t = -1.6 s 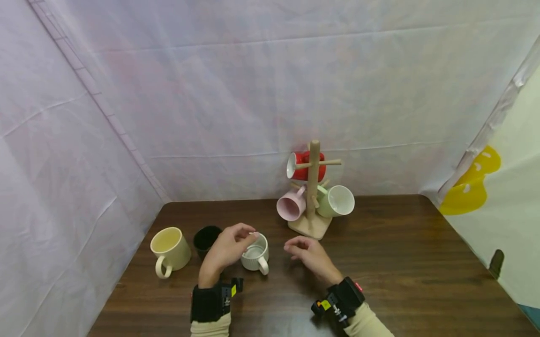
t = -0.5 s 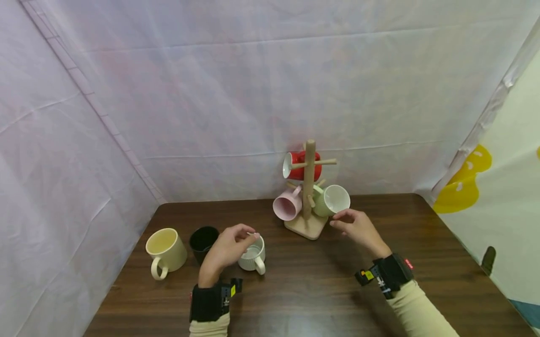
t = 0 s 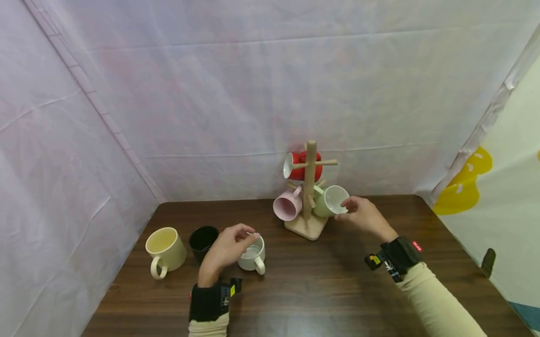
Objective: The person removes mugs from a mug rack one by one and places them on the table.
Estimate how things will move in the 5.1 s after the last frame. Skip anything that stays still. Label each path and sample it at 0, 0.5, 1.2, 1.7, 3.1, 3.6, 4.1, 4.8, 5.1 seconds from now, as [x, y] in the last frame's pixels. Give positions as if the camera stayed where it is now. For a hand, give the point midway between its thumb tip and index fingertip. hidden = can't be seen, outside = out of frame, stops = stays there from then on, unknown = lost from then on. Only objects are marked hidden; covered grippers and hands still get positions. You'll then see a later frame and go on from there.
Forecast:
pale green ribbed mug: [332, 202] [332, 202] [328, 201] [326, 202] [332, 199] [338, 196] [347, 198] [350, 209] [348, 213]
left hand: [255, 234] [254, 234] [254, 234] [256, 235] [256, 234] [256, 235] [259, 235] [265, 237] [267, 237]
right hand: [336, 212] [334, 201] [327, 196] [324, 198] [332, 192] [339, 188] [347, 190] [349, 199] [346, 202]

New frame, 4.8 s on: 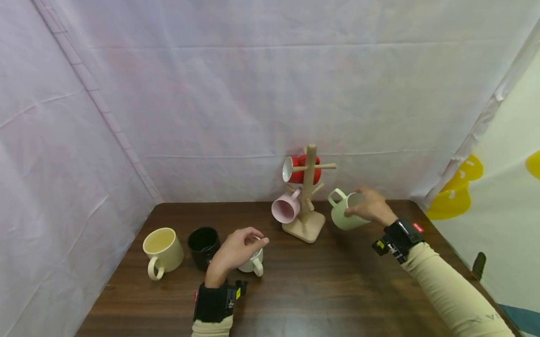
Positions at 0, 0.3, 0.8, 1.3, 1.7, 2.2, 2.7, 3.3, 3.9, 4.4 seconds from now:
pale green ribbed mug: [348, 212] [346, 215] [341, 222] [338, 229] [337, 232] [333, 237] [330, 242] [326, 246] [323, 250] [321, 252]
left hand: [264, 239] [266, 238] [273, 240] [282, 245] [285, 246] [288, 245] [293, 244] [298, 247] [302, 248] [303, 249]
right hand: [347, 202] [344, 205] [337, 212] [333, 219] [331, 224] [326, 228] [322, 233] [320, 239] [317, 242] [314, 245]

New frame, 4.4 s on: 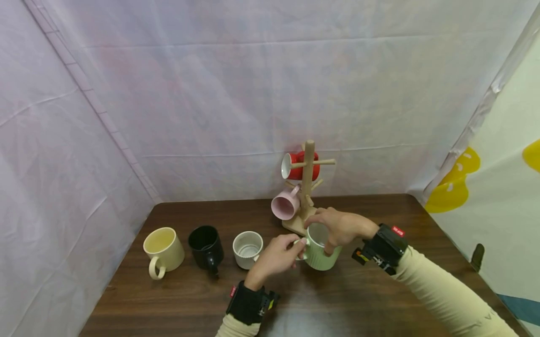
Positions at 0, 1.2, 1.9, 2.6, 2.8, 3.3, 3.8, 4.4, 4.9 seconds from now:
pale green ribbed mug: [321, 248] [315, 245] [313, 241] [309, 237] [309, 237] [305, 236] stops
left hand: [303, 246] [295, 245] [293, 244] [290, 243] [290, 242] [288, 242] stops
right hand: [314, 241] [308, 236] [307, 229] [309, 227] [310, 227] [315, 227] [318, 231] stops

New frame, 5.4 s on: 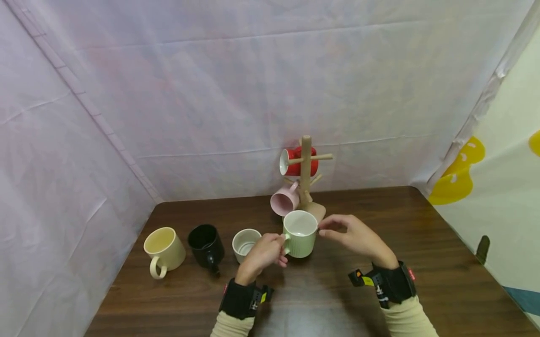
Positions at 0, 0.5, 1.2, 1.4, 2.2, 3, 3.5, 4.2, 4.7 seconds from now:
left hand: [285, 242] [284, 243] [284, 244] [284, 244] [284, 246] [283, 247] [283, 247] [282, 252] [279, 255]

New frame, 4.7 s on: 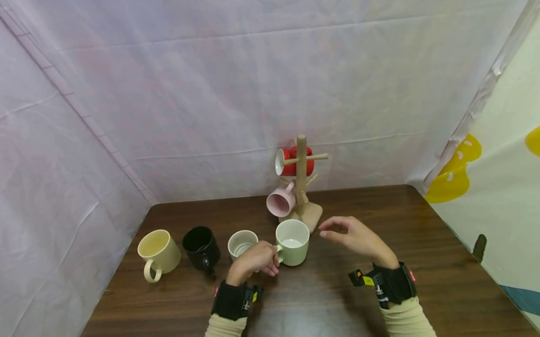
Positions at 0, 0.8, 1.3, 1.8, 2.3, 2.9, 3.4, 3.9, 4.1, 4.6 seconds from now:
left hand: [275, 257] [274, 256] [271, 251] [266, 247] [263, 239] [262, 231] [263, 228] [263, 223] [263, 217] [265, 208]

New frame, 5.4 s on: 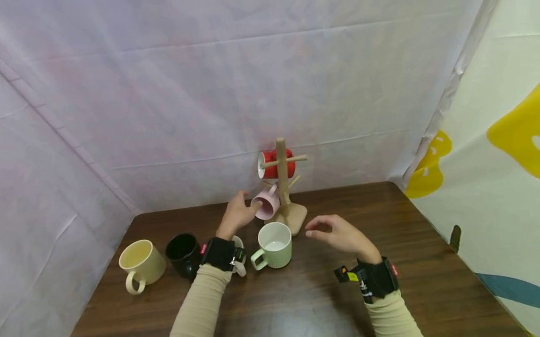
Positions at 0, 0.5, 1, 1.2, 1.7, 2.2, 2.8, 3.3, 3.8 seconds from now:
pink mug: [267, 204] [268, 204] [268, 203] [268, 203] [268, 203] [266, 203] [265, 201] [260, 199] [255, 198]
left hand: [252, 197] [259, 195] [263, 197] [266, 200] [266, 201] [265, 203] [261, 200] [256, 199] [251, 199]

